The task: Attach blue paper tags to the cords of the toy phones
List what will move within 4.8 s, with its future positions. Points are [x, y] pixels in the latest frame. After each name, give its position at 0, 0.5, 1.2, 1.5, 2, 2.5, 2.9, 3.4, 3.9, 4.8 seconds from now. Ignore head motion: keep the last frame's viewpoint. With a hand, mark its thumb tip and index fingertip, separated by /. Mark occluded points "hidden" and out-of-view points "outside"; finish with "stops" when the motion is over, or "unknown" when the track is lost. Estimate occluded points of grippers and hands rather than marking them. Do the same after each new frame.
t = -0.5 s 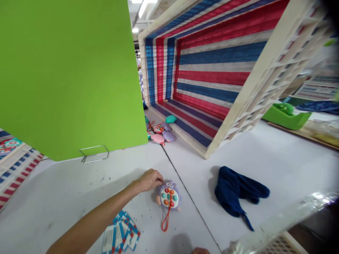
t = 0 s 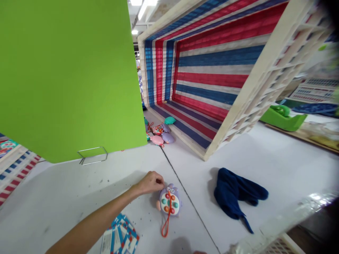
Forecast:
purple toy phone with red cord: [169, 201] [175, 211] [184, 217] [179, 214] [173, 227] [162, 210] [167, 216] [165, 219] [165, 220] [159, 222]
blue paper tag: hidden hidden [183, 246] [181, 242] [168, 215] [161, 223] [163, 226] [163, 244] [158, 246] [155, 249]
left hand: [164, 188]/[164, 190] [167, 198]/[170, 202] [180, 219]/[180, 226] [177, 215]/[175, 224] [169, 204]/[170, 216] [160, 206]/[158, 215] [162, 212]/[159, 222] [167, 222]/[165, 234] [161, 226]/[160, 237] [158, 231]/[161, 239]

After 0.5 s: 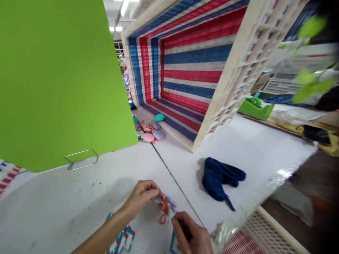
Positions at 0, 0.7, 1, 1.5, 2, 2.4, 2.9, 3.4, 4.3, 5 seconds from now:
purple toy phone with red cord: [166, 203] [174, 207] [170, 205] [163, 218] [154, 204] [158, 209] [157, 212] [157, 212] [151, 215] [150, 215]
blue paper tag: hidden [174, 233] [172, 230] [159, 207] [153, 216] [156, 219] [155, 235] [151, 238] [148, 241] [147, 242]
left hand: [158, 192]/[161, 195] [170, 209]/[171, 216] [168, 206]/[166, 215] [159, 197]/[160, 208] [151, 200]/[150, 209] [154, 206]/[152, 216] [159, 214]/[157, 226] [153, 219]/[153, 229] [150, 224]/[154, 231] [147, 228]/[151, 233]

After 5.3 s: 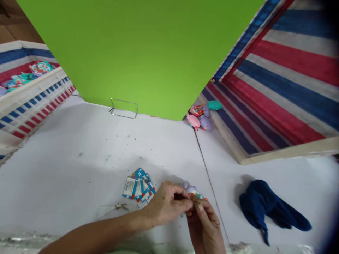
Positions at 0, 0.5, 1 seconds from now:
right hand: [198, 207]/[200, 204] [195, 206]/[195, 203] [190, 207]/[191, 203]

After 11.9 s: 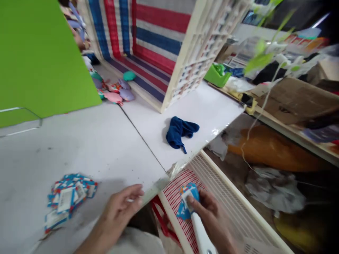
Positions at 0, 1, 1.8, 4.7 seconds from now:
bunch of blue paper tags: [188, 200] [60, 207] outside [4, 214]
right hand: [190, 197]/[188, 195] [47, 205]/[59, 207] outside unknown

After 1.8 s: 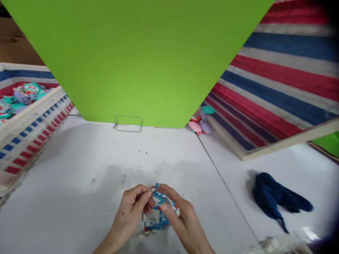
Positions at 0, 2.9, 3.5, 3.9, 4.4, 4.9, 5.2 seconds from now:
bunch of blue paper tags: [159, 210] [164, 202] stops
blue paper tag: hidden [157, 217] [155, 221] [161, 220] [170, 210] [170, 215] [167, 220]
left hand: [152, 191]/[153, 204] [156, 206]/[160, 199] [151, 219]/[154, 219] [159, 216]/[159, 220] [162, 221]/[166, 230] [167, 226]/[168, 233] [161, 216]/[163, 224]

